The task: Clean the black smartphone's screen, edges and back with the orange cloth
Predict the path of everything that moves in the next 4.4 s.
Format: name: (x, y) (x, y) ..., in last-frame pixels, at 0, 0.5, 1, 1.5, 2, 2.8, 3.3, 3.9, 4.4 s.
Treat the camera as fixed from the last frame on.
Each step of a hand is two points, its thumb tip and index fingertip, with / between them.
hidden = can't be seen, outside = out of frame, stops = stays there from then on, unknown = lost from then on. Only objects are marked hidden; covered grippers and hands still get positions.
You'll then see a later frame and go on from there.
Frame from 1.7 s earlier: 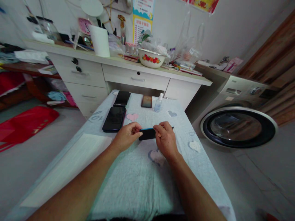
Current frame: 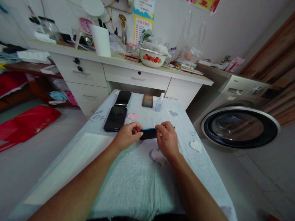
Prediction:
right hand: (160, 130)/(154, 128) (153, 133)/(147, 131) (160, 130)/(154, 128) (157, 131)/(151, 129) (153, 132)/(148, 131) (156, 132)/(150, 130) (158, 131)/(153, 129) (156, 132)/(151, 131) (151, 134)/(146, 134)

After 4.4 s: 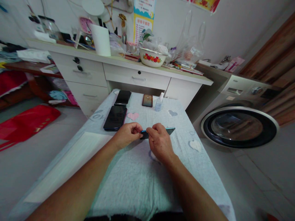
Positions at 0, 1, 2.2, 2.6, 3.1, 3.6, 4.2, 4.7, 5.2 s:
black smartphone with blue edges: (156, 133) (156, 133) (166, 131) (156, 133) (156, 133) (156, 133) (153, 134) (157, 132) (155, 132)
right hand: (150, 134)/(146, 134) (151, 133)/(146, 134) (146, 133)/(139, 130) (154, 131)/(148, 131) (149, 133)/(143, 132) (148, 133)/(143, 132) (156, 131)/(151, 129) (149, 132)/(144, 132) (154, 131)/(149, 129)

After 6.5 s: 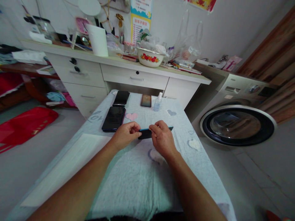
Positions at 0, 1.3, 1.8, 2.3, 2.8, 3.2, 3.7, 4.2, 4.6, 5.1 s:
right hand: (154, 131)/(148, 130) (153, 132)/(147, 130) (158, 129)/(153, 128) (151, 132)/(146, 130) (158, 129)/(154, 128) (155, 131)/(150, 129) (159, 129)/(154, 128) (156, 131)/(151, 129) (158, 130)/(153, 128) (162, 128)/(158, 127)

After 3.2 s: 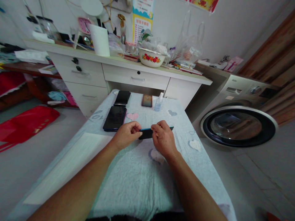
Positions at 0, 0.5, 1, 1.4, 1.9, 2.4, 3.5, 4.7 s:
right hand: (155, 131)/(150, 129) (160, 129)/(155, 128) (156, 131)/(151, 129) (158, 130)/(153, 128) (163, 128)/(158, 127) (163, 128)/(158, 127) (169, 126)/(165, 124) (164, 128)/(160, 126)

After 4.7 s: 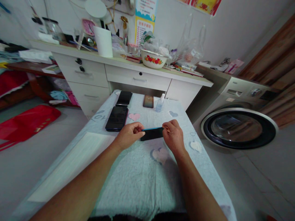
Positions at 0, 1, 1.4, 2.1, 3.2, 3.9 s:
right hand: (166, 129)/(162, 127) (162, 130)/(156, 128) (168, 128)/(163, 125) (173, 125)/(170, 124) (173, 127)/(171, 126) (173, 128)/(170, 127)

